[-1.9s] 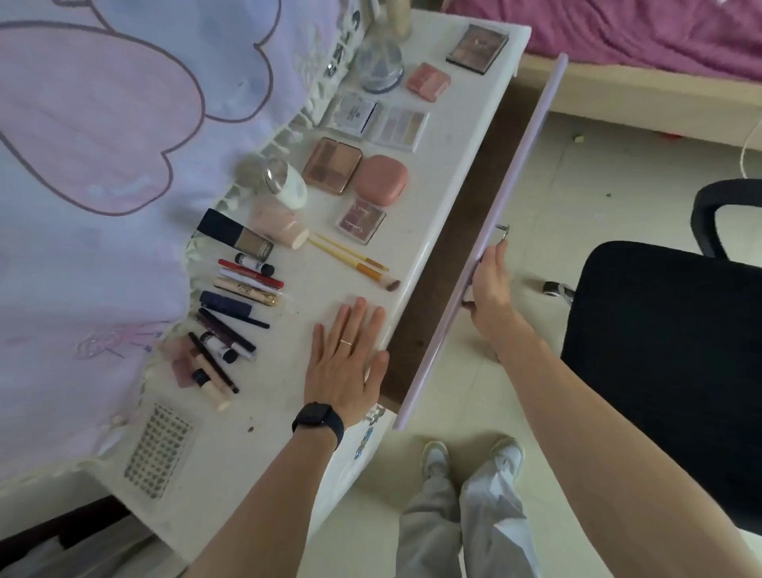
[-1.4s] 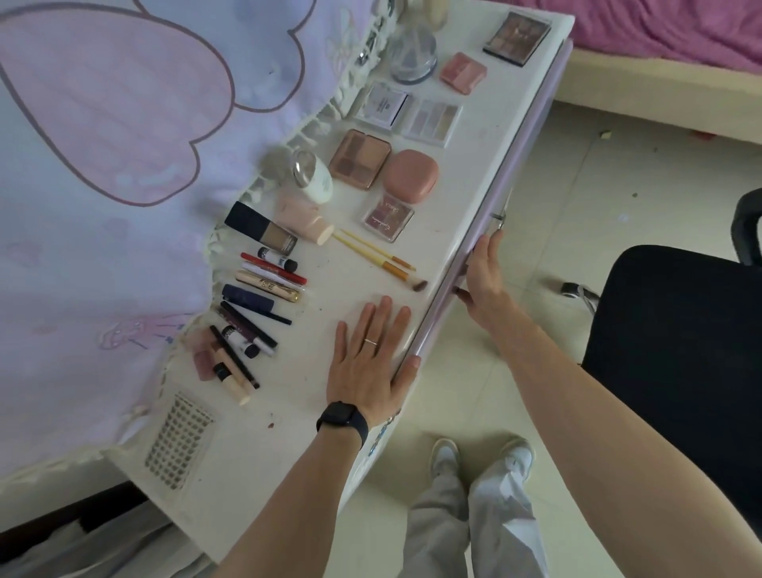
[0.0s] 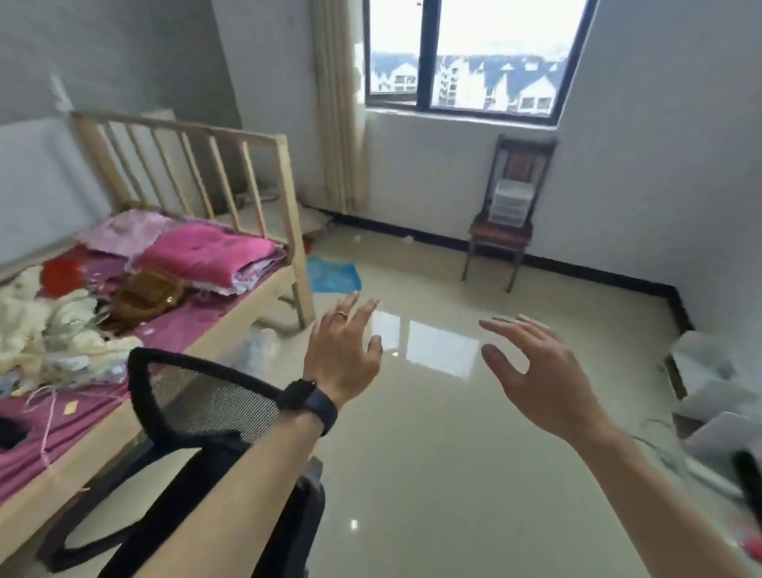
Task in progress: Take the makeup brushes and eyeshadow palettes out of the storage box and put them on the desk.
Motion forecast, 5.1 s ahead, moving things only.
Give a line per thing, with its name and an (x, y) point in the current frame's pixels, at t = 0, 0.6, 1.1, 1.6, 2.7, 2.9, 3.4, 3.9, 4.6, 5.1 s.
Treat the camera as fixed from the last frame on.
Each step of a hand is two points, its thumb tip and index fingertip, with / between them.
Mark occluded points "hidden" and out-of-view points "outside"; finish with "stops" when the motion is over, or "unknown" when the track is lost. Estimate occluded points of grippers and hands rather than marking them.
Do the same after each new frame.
left hand: (377, 339)/(372, 299) (518, 176)/(520, 146) (507, 130)/(510, 111) (495, 140)/(497, 130) (501, 177)/(503, 172) (503, 184)/(506, 181) (502, 188)/(503, 189) stops
right hand: (485, 350)/(479, 323) (602, 181)/(600, 166) (577, 136)/(578, 129) (542, 144)/(542, 140) (520, 193)/(516, 196) (521, 196)/(515, 197) (525, 196)/(514, 199) (512, 205)/(512, 211) stops

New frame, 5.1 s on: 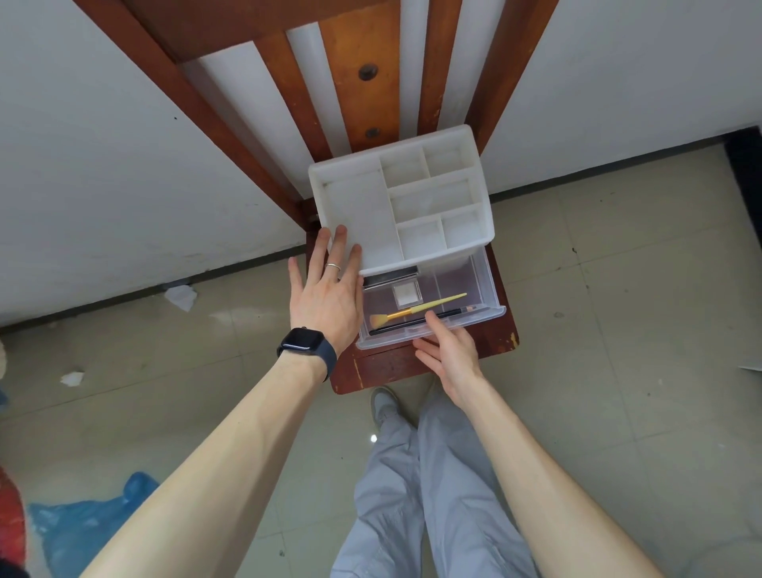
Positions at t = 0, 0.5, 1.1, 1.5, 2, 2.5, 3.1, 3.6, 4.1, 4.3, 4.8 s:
clear plastic storage box drawer: (429, 305) (412, 308) (412, 308) (412, 308) (412, 308) (412, 308) (412, 308) hidden hidden hidden hidden
yellow-handled makeup brush: (417, 310) (417, 310) (417, 309) (426, 308) (344, 321) (316, 328) outside hidden hidden hidden hidden
long black makeup pencil: (417, 322) (417, 322) (417, 322) (417, 322) (406, 329) (395, 332) outside hidden hidden hidden hidden
left hand: (358, 276)/(354, 244) (378, 319)/(386, 293) (391, 317)/(395, 294) (413, 306)/(416, 297) (342, 335)/(346, 331) (320, 339)/(329, 331) (160, 550)/(146, 516) unknown
right hand: (425, 315)/(432, 323) (458, 339)/(462, 340) (450, 298)/(442, 289) (448, 304)/(449, 301) (438, 313)/(429, 309) (425, 316)/(432, 315) (383, 440)/(345, 449) unknown

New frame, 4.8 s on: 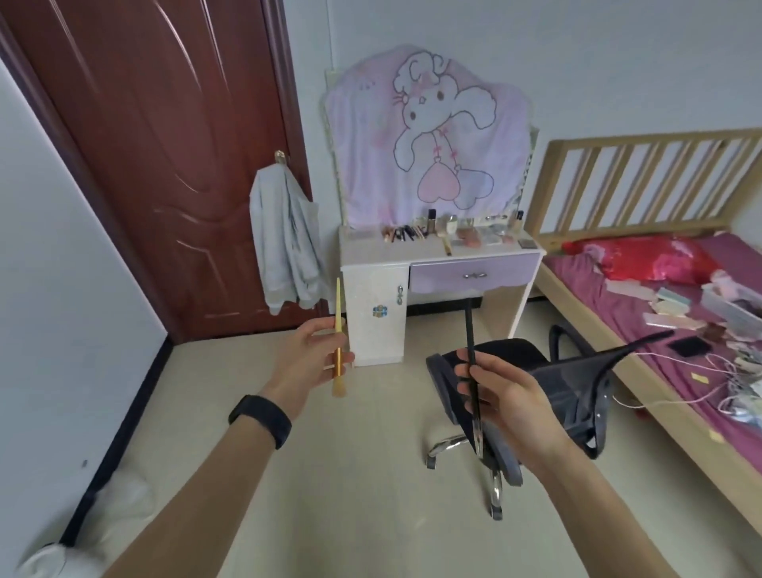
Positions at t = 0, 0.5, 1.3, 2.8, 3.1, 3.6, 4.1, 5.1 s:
yellow-handled makeup brush: (338, 337) (350, 234) (403, 217) (440, 234) (439, 232) (439, 232) hidden hidden
long black makeup pencil: (473, 379) (421, 259) (444, 238) (447, 232) (446, 231) (446, 231) hidden hidden
left hand: (344, 339)/(345, 324) (354, 237)/(355, 232) (403, 225)/(405, 225) (439, 244)/(437, 244) (437, 240)/(435, 244) (440, 227)/(447, 232) (480, 267)/(492, 277) unknown
right hand: (472, 372)/(457, 359) (420, 251)/(417, 254) (448, 237)/(444, 238) (450, 244)/(452, 246) (453, 242)/(454, 245) (449, 230)/(453, 232) (451, 277)/(463, 279) unknown

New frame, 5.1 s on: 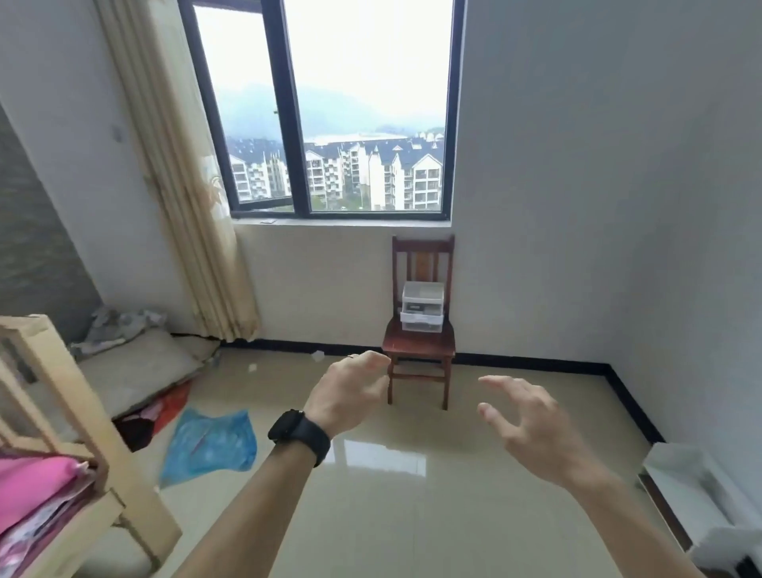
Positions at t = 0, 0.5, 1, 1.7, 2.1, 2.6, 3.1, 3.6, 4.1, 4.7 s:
clear plastic storage box drawer: (421, 315) (421, 315) (421, 315) (421, 315) (421, 315) (421, 315) (421, 315) (421, 315) (424, 312) (421, 286)
small clear square eyeshadow case: hidden hidden (418, 309) (418, 309) (419, 311) (401, 301) (400, 298) (406, 292) (399, 292) (402, 281)
silver rectangular eyeshadow palette: hidden (415, 305) (415, 305) (415, 305) (415, 305) (415, 304) (415, 305) (411, 295) (405, 294) (407, 282)
left hand: (386, 378)/(392, 363) (392, 273)/(397, 269) (399, 273)/(402, 273) (420, 297)/(412, 298) (422, 309)/(412, 309) (405, 299)/(402, 302) (401, 296)/(401, 300) (409, 287)/(411, 296) (399, 289)/(402, 295) (403, 278)/(406, 284)
right hand: (481, 406)/(477, 380) (455, 277)/(450, 273) (435, 272)/(434, 271) (430, 298)/(430, 298) (431, 303)/(429, 303) (418, 307)/(424, 310) (418, 306)/(423, 312) (419, 302)/(417, 304) (424, 312)/(423, 317) (419, 286)/(413, 293)

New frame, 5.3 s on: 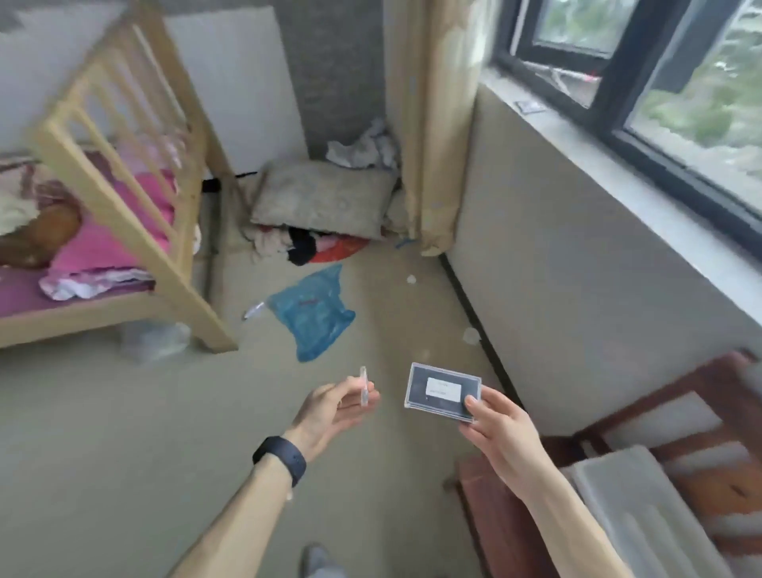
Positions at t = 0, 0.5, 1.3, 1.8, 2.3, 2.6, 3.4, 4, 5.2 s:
small clear square eyeshadow case: (363, 385) outside hidden hidden hidden hidden outside outside outside
silver rectangular eyeshadow palette: (443, 392) outside hidden hidden outside outside outside outside outside
left hand: (369, 384)/(376, 393) outside unknown
right hand: (464, 404)/(459, 393) outside unknown

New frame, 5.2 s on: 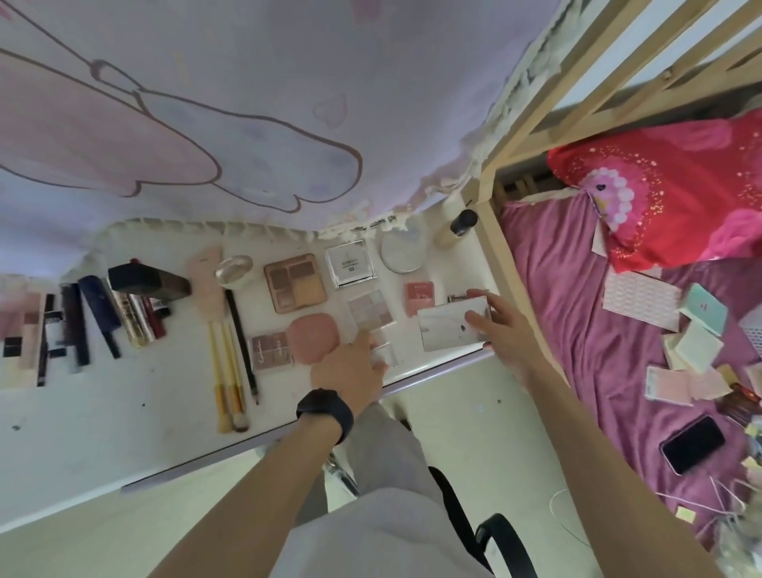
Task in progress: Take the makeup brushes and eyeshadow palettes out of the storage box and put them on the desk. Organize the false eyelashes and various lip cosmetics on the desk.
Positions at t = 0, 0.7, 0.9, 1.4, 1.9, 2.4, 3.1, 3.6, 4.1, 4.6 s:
small clear square eyeshadow case: (383, 353) (381, 351) (415, 344) (455, 267) (455, 273) (455, 270) (455, 270) hidden hidden hidden
silver rectangular eyeshadow palette: (454, 324) (411, 349) (408, 357) (415, 345) (415, 345) (420, 343) (420, 343) hidden hidden hidden
left hand: (380, 352)/(369, 339) (376, 344)/(371, 346) (405, 334)/(407, 341) (400, 386)/(405, 341) (402, 377)/(405, 335) (243, 327)/(246, 306) (73, 499)/(60, 472) outside outside outside
right hand: (467, 315)/(465, 294) (423, 337)/(434, 327) (426, 336)/(422, 332) (470, 260)/(468, 260) (461, 268)/(471, 264) (321, 338)/(312, 327) (156, 496)/(133, 481) (30, 518)/(1, 498) (61, 468)/(74, 425) (60, 470)/(69, 426)

